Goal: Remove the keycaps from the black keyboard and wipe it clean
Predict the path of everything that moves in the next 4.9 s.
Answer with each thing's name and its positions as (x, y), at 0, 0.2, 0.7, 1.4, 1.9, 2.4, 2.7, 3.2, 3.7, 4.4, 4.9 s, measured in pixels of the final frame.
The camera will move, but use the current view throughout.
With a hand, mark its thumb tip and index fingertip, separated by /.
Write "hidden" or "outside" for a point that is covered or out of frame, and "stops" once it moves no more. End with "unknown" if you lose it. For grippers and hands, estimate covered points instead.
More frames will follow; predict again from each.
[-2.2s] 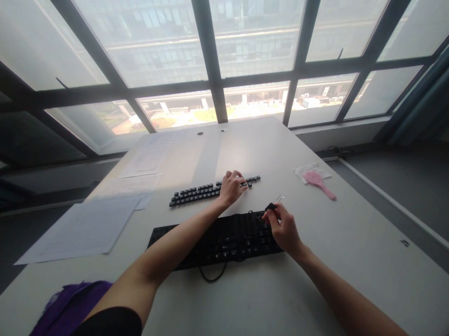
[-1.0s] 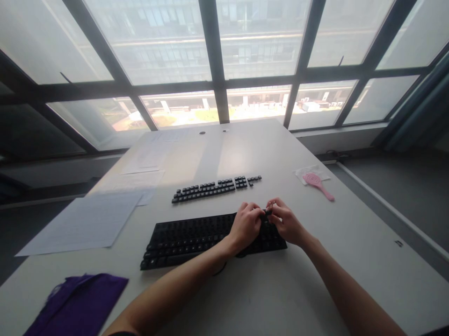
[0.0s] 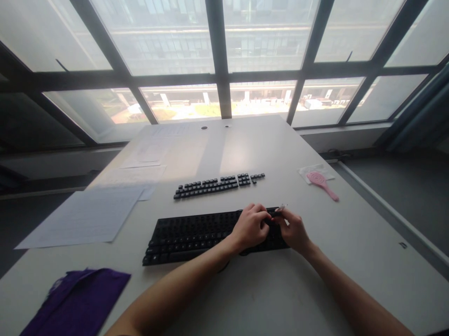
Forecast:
black wire keycap puller: (278, 212) (283, 208) (284, 210) (287, 204) (292, 202) (293, 201) (292, 201) (282, 210) stops
small black keycap: hidden hidden (272, 215) (266, 202) (261, 180) stops
left hand: (264, 224)/(272, 222) (274, 228)/(272, 223) (275, 226)/(270, 217) (269, 206)/(269, 202) (262, 183)/(262, 182) (261, 183)/(259, 181) (258, 184)/(259, 181) (270, 216)/(274, 217) (270, 216)/(275, 217) (271, 217)/(275, 218) (280, 228)/(277, 222)
right hand: (277, 216)/(274, 220) (281, 212)/(279, 217) (281, 212)/(279, 213) (284, 208)/(284, 210) (288, 205)/(287, 208) (289, 204)/(288, 207) (289, 204)/(288, 207) (283, 213)/(282, 218) stops

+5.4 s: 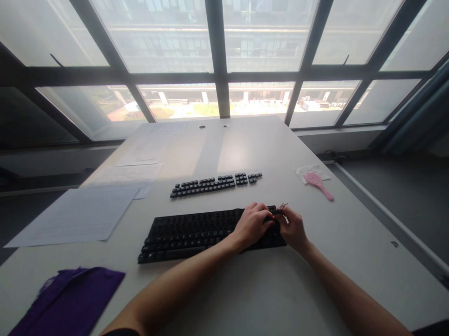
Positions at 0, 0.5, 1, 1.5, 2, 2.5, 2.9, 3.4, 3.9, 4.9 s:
black wire keycap puller: (278, 211) (278, 214) (281, 207) (291, 200) (291, 199) (289, 199) (288, 199) stops
small black keycap: hidden hidden (272, 212) (269, 199) (261, 181) stops
left hand: (273, 224)/(273, 219) (275, 225)/(274, 218) (272, 219)/(273, 211) (272, 203)/(273, 199) (263, 182)/(262, 183) (259, 183)/(262, 180) (261, 179)/(260, 181) (254, 181)/(254, 180) (253, 181)/(251, 178) (252, 179)/(252, 177)
right hand: (278, 214)/(276, 218) (276, 215)/(274, 220) (280, 210)/(278, 213) (288, 202)/(286, 208) (289, 201)/(287, 206) (287, 202)/(285, 206) (285, 202)/(285, 206) stops

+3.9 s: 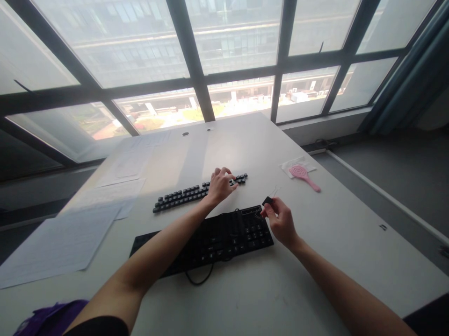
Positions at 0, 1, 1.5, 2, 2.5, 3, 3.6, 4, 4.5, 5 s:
black wire keycap puller: (267, 201) (267, 201) (267, 201) (267, 201) (267, 201) (271, 200) (261, 209) (254, 199) (257, 183) (257, 197)
left hand: (238, 184)/(236, 181) (237, 182)/(237, 180) (235, 184)/(236, 185) (238, 182)/(238, 182) (245, 181)/(245, 181) (214, 176)/(216, 175) (132, 252)/(137, 242) (125, 257)/(134, 246) (124, 259)/(133, 247) (131, 263)/(139, 250)
right hand: (266, 204)/(266, 209) (265, 204)/(265, 210) (265, 205)/(265, 210) (265, 204)/(265, 210) (265, 205)/(265, 209) (268, 203)/(267, 207) (258, 211)/(259, 215) (249, 202)/(252, 206) (253, 185)/(255, 188) (253, 199)/(255, 204)

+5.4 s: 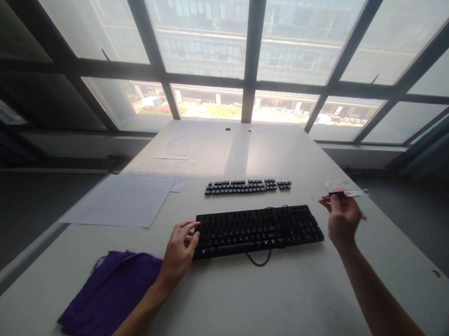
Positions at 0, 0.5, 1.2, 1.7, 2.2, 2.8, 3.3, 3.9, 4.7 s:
black wire keycap puller: (337, 194) (234, 223) (209, 219) (197, 232) (203, 232) (208, 223) (217, 216) (217, 218) (222, 211)
wide black keycap: hidden hidden hidden hidden hidden (198, 231) (200, 206) (207, 198) (207, 199)
left hand: (198, 231)/(200, 225) (188, 234)/(195, 232) (199, 243)/(202, 231) (200, 242)/(201, 236) (199, 243)/(203, 237) (199, 236)/(200, 231) (201, 210)/(201, 205) (207, 200)/(205, 199) (209, 200)/(205, 197)
right hand: (332, 195)/(330, 197) (231, 226)/(228, 231) (209, 223)/(207, 226) (204, 234)/(198, 240) (206, 231)/(202, 237) (207, 226)/(205, 230) (212, 222)/(211, 223) (215, 223)/(214, 224) (219, 216)/(218, 216)

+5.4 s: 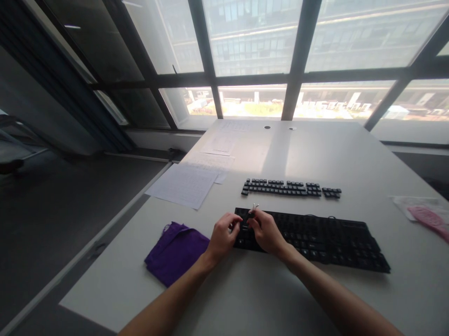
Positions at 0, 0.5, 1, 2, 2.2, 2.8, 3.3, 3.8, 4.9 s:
black wire keycap puller: (251, 214) (245, 224) (242, 223) (250, 221) (249, 223) (257, 209) stops
small black keycap: hidden hidden hidden hidden (246, 225) (250, 220) (253, 194) (252, 193) (249, 193)
left hand: (238, 222)/(243, 223) (237, 227)/(246, 225) (237, 226)/(245, 226) (247, 229)/(244, 226) (247, 229)/(243, 227) (247, 226)/(249, 224) (254, 196)/(252, 194) (253, 194)/(253, 194) (246, 194)/(245, 190)
right hand: (251, 220)/(248, 219) (250, 226)/(244, 233) (247, 226)/(242, 230) (250, 221)/(246, 226) (248, 223)/(246, 229) (255, 212)/(254, 214) stops

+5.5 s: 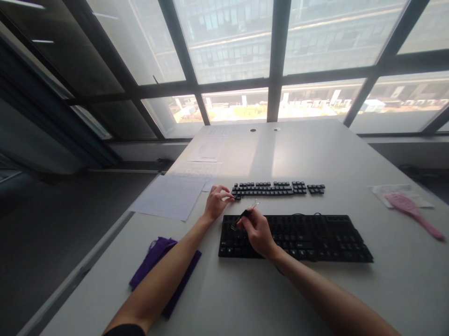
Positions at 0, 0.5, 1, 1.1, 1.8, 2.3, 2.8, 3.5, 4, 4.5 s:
black wire keycap puller: (246, 214) (251, 211) (241, 224) (239, 229) (249, 222) (250, 218) (256, 213) (256, 213) (255, 213) (261, 210)
small black keycap: hidden hidden hidden hidden hidden (243, 229) (242, 203) (245, 197) stops
left hand: (233, 198)/(233, 198) (230, 210)/(231, 209) (234, 228)/(237, 230) (234, 228)/(236, 230) (241, 238)/(243, 230) (240, 235)/(243, 227) (244, 206)/(244, 203) (246, 200)/(245, 200) stops
right hand: (243, 218)/(243, 220) (248, 215)/(247, 217) (243, 230)/(238, 231) (241, 233)/(236, 238) (247, 226)/(245, 226) (248, 224)/(247, 226) (253, 215)/(254, 218) (253, 216)/(253, 219) (252, 217)/(252, 219) (259, 212)/(258, 213)

